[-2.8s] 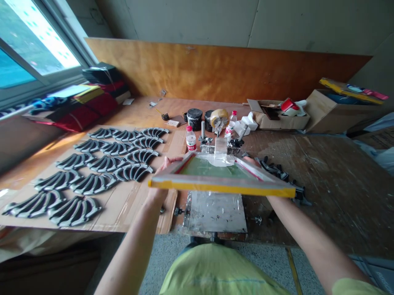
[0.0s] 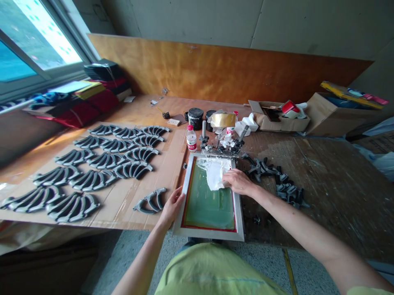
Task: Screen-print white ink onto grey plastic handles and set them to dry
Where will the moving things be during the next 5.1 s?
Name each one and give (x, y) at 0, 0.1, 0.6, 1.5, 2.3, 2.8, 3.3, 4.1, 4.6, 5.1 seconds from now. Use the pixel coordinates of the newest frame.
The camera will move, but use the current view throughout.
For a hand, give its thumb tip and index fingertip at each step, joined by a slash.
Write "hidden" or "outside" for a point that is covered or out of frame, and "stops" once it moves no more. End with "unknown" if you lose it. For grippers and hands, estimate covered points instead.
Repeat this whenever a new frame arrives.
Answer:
screen-printing frame with green mesh: (210, 197) (210, 197) (212, 198) (225, 145) (225, 145) (225, 145) (216, 186) (209, 197) (210, 198) (218, 175)
small squeegee: (227, 178) (219, 173) (219, 156) hidden hidden hidden (221, 149) (223, 182) (221, 183) (221, 147)
curved grey plastic handle: hidden hidden hidden (202, 198) (135, 213) stops
curved grey plastic handle: hidden hidden hidden hidden (260, 173) (217, 182) hidden hidden hidden hidden
left hand: (185, 194)/(183, 188) (185, 194)/(183, 188) (183, 191)/(182, 184) (200, 197)/(204, 202) (141, 209)/(142, 222) (172, 149)/(175, 151) (171, 172)/(179, 174) (185, 195)/(183, 190) (184, 195)/(183, 191) unknown
right hand: (228, 181)/(224, 184) (225, 177)/(221, 180) (221, 162)/(215, 150) (208, 201)/(208, 199) (258, 173)/(260, 174) (220, 184)/(215, 183) (239, 173)/(235, 171) (228, 182)/(222, 186) (224, 182)/(218, 182) (238, 158)/(238, 155)

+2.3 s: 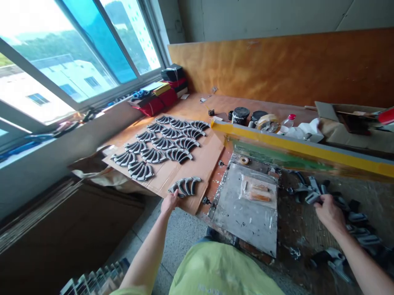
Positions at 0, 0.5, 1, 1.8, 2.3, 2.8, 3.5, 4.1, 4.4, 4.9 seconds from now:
screen-printing frame with green mesh: (283, 154) (283, 154) (259, 194) (244, 201) (245, 203) (255, 182) (280, 154) stops
small squeegee: hidden hidden (264, 155) (259, 191) (257, 191) (265, 153) stops
curved grey plastic handle: (315, 198) (253, 189) hidden hidden hidden hidden (220, 196) (169, 195) stops
curved grey plastic handle: hidden hidden hidden hidden hidden hidden hidden (314, 189) (280, 190) (255, 189)
left hand: (179, 189)/(178, 199) (217, 145)/(219, 147) (212, 166)/(217, 170) (217, 191)/(215, 185) (216, 190)/(215, 186) unknown
right hand: (310, 196)/(312, 198) (254, 193)/(249, 189) (282, 189)/(276, 184) (266, 194)/(258, 195) (261, 192)/(253, 190) (285, 170)/(285, 167) (254, 198)/(252, 194) (306, 191)/(309, 190) (278, 192)/(278, 188) (259, 192)/(255, 188)

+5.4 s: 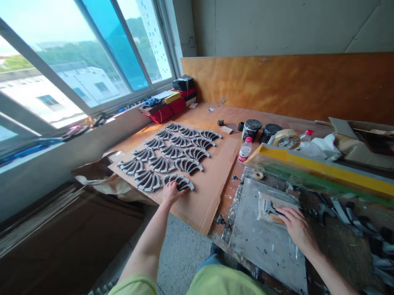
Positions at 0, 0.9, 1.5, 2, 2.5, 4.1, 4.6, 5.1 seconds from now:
screen-printing frame with green mesh: (314, 177) (291, 216) (269, 227) (272, 228) (302, 231) (318, 178) (275, 230) (268, 225)
small squeegee: (286, 170) (286, 170) (274, 201) (275, 212) (286, 173) hidden (288, 181) (288, 215)
curved grey plastic handle: (187, 184) (194, 187) stops
curved grey plastic handle: (177, 180) (184, 183) stops
curved grey plastic handle: (171, 179) (179, 182) stops
curved grey plastic handle: (166, 180) (174, 182) stops
curved grey plastic handle: (274, 211) hidden hidden hidden hidden (232, 213) stops
left hand: (184, 191)/(180, 186) (241, 178)/(243, 186) (234, 208)/(228, 198) (235, 209)/(229, 198) (239, 185)/(241, 189) (242, 151)/(244, 165) (236, 205)/(230, 195) (234, 206)/(230, 198)
right hand: (281, 215)/(275, 210) (312, 205)/(307, 198) (285, 207)/(279, 207) (285, 215)/(275, 213) (310, 183)/(309, 176) (277, 215)/(271, 210) (300, 190)/(299, 177) (293, 216)/(285, 218)

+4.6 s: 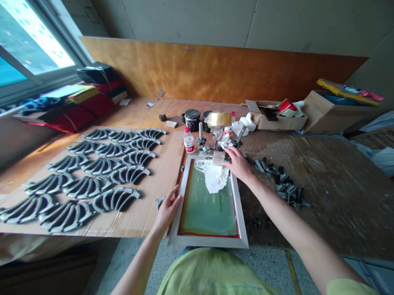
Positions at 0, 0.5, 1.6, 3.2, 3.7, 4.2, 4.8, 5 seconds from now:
screen-printing frame with green mesh: (210, 202) (208, 199) (219, 148) (218, 155) (218, 170) (209, 202) stops
small squeegee: (219, 157) (221, 185) hidden hidden (218, 149) (218, 159) (220, 177) (218, 187)
curved grey plastic handle: hidden hidden (220, 183) hidden hidden (150, 213) stops
left hand: (181, 196)/(178, 188) (182, 196)/(181, 191) (168, 148)/(175, 154) (166, 149)/(175, 160) (166, 158)/(177, 158) (183, 198)/(179, 189) stops
right hand: (229, 162)/(227, 152) (228, 184)/(223, 188) (230, 178)/(230, 173) (225, 188)/(219, 183) (215, 190)/(210, 181) (221, 165)/(218, 158) (225, 181)/(220, 183) (224, 186)/(217, 186)

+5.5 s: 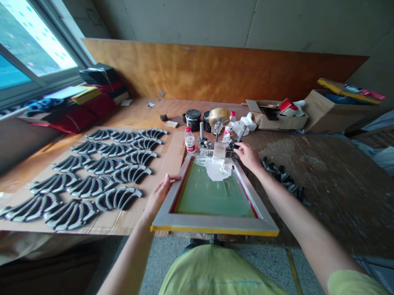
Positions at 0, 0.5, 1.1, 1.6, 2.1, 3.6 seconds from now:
screen-printing frame with green mesh: (215, 193) (217, 146) (217, 146) (217, 146) (218, 193) (217, 200)
curved grey plastic handle: hidden (217, 180) (141, 220) (147, 215) stops
curved grey plastic handle: hidden hidden (290, 205) (225, 182) hidden hidden
left hand: (172, 177)/(180, 179) (195, 178)/(199, 182) (146, 219)/(149, 227) (164, 170)/(165, 174) (171, 179)/(179, 180) (175, 185)/(179, 183)
right hand: (235, 152)/(234, 146) (217, 188)/(216, 186) (282, 204)/(290, 197) (226, 185)/(223, 182) (241, 173)/(239, 170) (224, 153)/(222, 141)

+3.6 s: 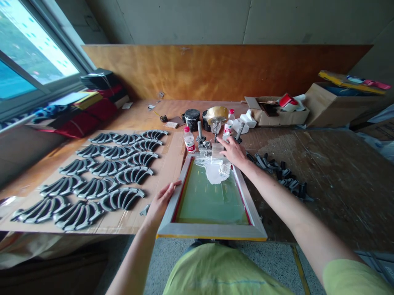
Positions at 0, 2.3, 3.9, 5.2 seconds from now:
screen-printing frame with green mesh: (212, 196) (214, 191) (222, 160) (240, 141)
curved grey plastic handle: hidden hidden (222, 180) (134, 228)
left hand: (174, 184)/(179, 182) (172, 180)/(180, 180) (164, 150)/(176, 153) (136, 225)/(144, 236)

